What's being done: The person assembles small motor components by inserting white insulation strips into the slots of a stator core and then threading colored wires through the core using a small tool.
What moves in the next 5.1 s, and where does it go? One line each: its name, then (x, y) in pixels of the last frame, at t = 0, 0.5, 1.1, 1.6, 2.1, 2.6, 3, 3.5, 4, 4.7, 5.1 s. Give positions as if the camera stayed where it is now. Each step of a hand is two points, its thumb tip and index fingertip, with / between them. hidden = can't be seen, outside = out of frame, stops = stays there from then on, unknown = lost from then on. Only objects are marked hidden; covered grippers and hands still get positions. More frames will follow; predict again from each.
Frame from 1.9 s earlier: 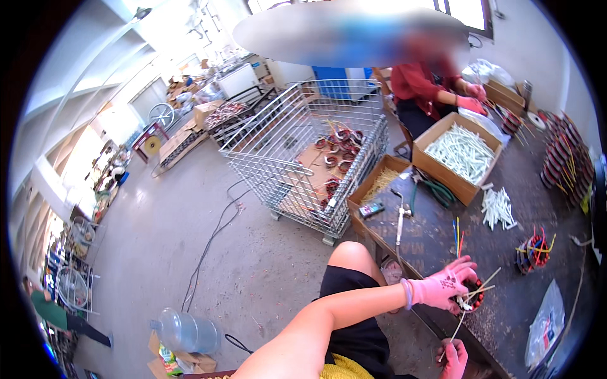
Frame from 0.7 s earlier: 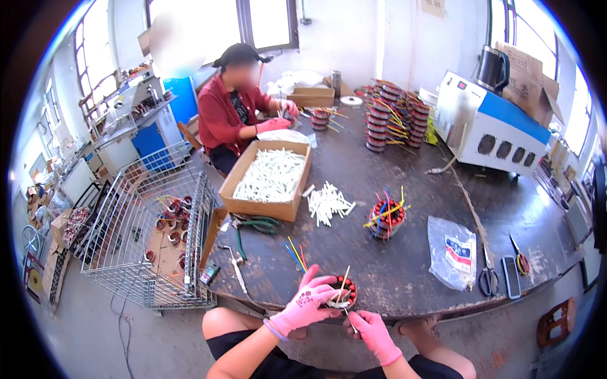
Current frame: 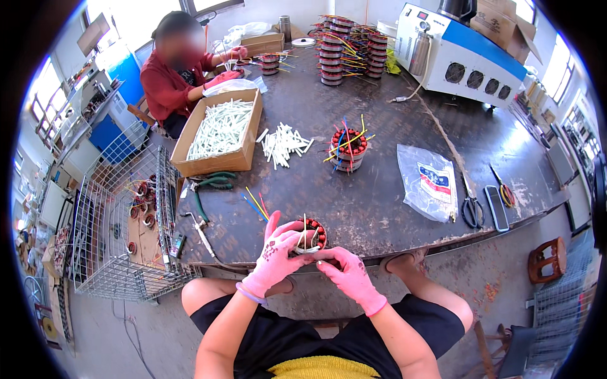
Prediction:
cream binding string: (309, 251) (311, 250) (308, 252) (310, 249) (309, 245) (308, 242) (309, 240) (311, 236) (312, 238) stops
right hand: (321, 264)/(316, 255) (320, 255)/(314, 254) (318, 251)/(313, 256) (317, 248)/(318, 261) (317, 247)/(317, 258) (319, 246)/(318, 257) (317, 245)/(316, 236) (326, 232)/(323, 229) (325, 248)/(320, 244) stops

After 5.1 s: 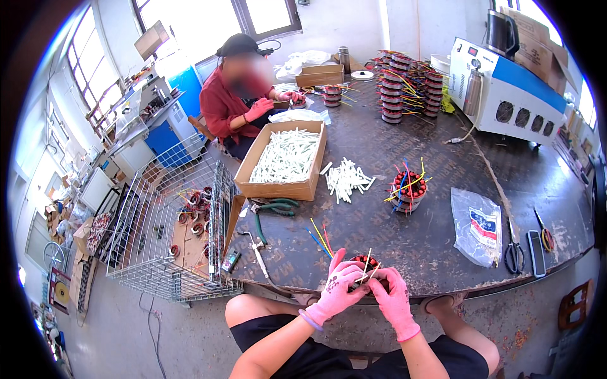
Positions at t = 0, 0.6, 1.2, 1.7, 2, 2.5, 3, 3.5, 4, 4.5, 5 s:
large black-handled scissors: (513, 249) (513, 249) (513, 249) (513, 249) (513, 249) (518, 267) (377, 320) (367, 316) (369, 325) (357, 315) (356, 312)
cream binding string: (367, 276) (368, 276) (369, 284) (370, 285) (364, 273) (322, 258) (315, 283) (311, 287) (326, 281) (301, 277) (299, 275)
left hand: (366, 288)/(368, 277) (369, 293)/(369, 277) (370, 294)/(371, 280) (369, 294)/(371, 278) (365, 291)/(365, 277) (321, 275)/(318, 251) (330, 280)/(334, 278) (321, 281)/(333, 286) (344, 277)/(339, 262) (315, 271)/(322, 278) (314, 269)/(323, 274)
right hand: (371, 283)/(370, 277) (371, 282)/(370, 279) (378, 278)/(379, 279) (376, 260)/(374, 260) (505, 255)/(510, 250) (513, 270)/(513, 264) (386, 327)/(367, 341) (372, 319)/(362, 338) (374, 333)/(362, 346) (363, 317)/(347, 336) (358, 316)/(350, 334)

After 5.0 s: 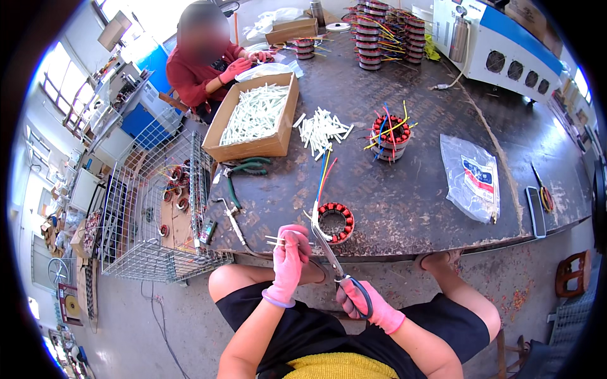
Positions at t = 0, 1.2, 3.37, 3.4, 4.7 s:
red-wound stator with colored leads and white sleeves: (335, 223) (335, 223) (174, 224) (178, 223) hidden
red-wound stator with red, blue and yellow leads: (391, 131) (391, 131) (391, 131) (391, 131) (360, 158)
large black-handled scissors: (341, 276) (331, 267) hidden hidden (516, 207)
cream binding string: (276, 240) (277, 227) hidden hidden hidden
left hand: (290, 231)/(302, 236) (291, 218)/(303, 226) (181, 222)/(172, 220) (183, 217)/(175, 214) (296, 206)/(293, 195)
right hand: (344, 280)/(338, 300) (336, 271)/(330, 291) (304, 244)/(297, 222) (306, 243)/(299, 222) (376, 158)/(376, 155)

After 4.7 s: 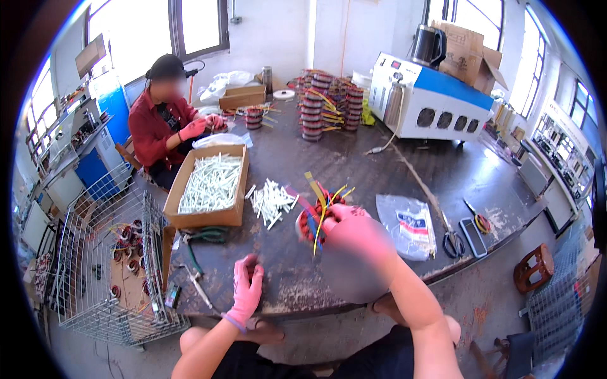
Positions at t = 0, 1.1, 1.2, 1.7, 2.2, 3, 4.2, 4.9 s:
red-wound stator with red, blue and yellow leads: (316, 224) (297, 283) (297, 283) (299, 286) (298, 286) (298, 287) (299, 289) (295, 285)
left hand: (259, 268)/(255, 258) (301, 301)/(300, 289) (303, 301)/(301, 292) (307, 302)/(301, 291) (308, 297)/(300, 292) (309, 293)/(309, 285) (310, 283)/(311, 283) (321, 296)/(323, 287)
right hand: (329, 222)/(329, 219) (308, 281)/(307, 280) (309, 280)/(305, 280) (310, 284)/(305, 276) (312, 286)/(309, 279) (317, 273)/(311, 265) (305, 273)/(298, 262) (314, 199)/(306, 207)

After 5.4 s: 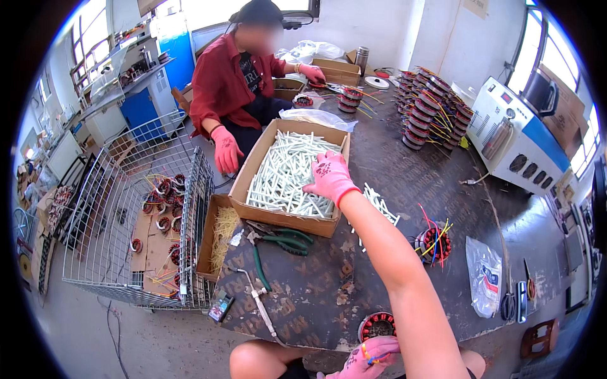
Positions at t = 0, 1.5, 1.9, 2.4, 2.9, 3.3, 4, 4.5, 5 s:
red-wound stator with red, blue and yellow leads: (378, 331) (390, 335) (384, 336) (385, 335) (385, 338) (389, 340) stops
small bunch of white insulation sleeves: hidden (414, 272) (457, 303) (460, 314) (429, 306) (451, 309) (479, 288) (480, 295) (493, 289)
left hand: (385, 356)/(395, 346) (394, 330)/(402, 320) (395, 315)/(398, 307) (394, 315)/(395, 306) (400, 317)/(400, 307) (404, 318)/(405, 316) (400, 320)/(405, 311) (403, 321)/(407, 311) (408, 323)/(412, 317)
right hand: (308, 186)/(320, 174) (410, 279)/(408, 282) (457, 305)/(440, 306) (464, 309)/(445, 313) (420, 321)/(423, 307) (434, 321)/(431, 311) (465, 294)/(444, 291) (486, 287)/(456, 290) (496, 284)/(477, 277)

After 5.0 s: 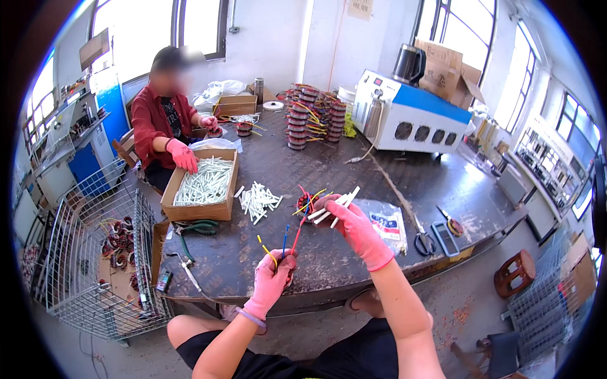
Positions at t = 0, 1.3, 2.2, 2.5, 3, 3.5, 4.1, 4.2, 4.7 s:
small bunch of white insulation sleeves: (337, 208) (349, 222) (317, 225) (302, 251) (291, 274) (286, 278) (326, 269) (327, 265) (322, 214)
left hand: (290, 259)/(294, 255) (292, 257)/(295, 253) (291, 256)/(294, 251) (273, 249)/(276, 244) (290, 249)/(298, 247) (285, 245)/(293, 245) (280, 256)/(280, 253) (278, 254)/(280, 252) (278, 261)/(286, 260)
right hand: (332, 201)/(319, 203) (334, 212)/(319, 209) (300, 229)/(302, 227) (291, 251)/(292, 246) (291, 275)/(291, 268) (290, 278)/(288, 269) (323, 250)/(304, 268) (320, 245)/(303, 267) (313, 195)/(296, 218)

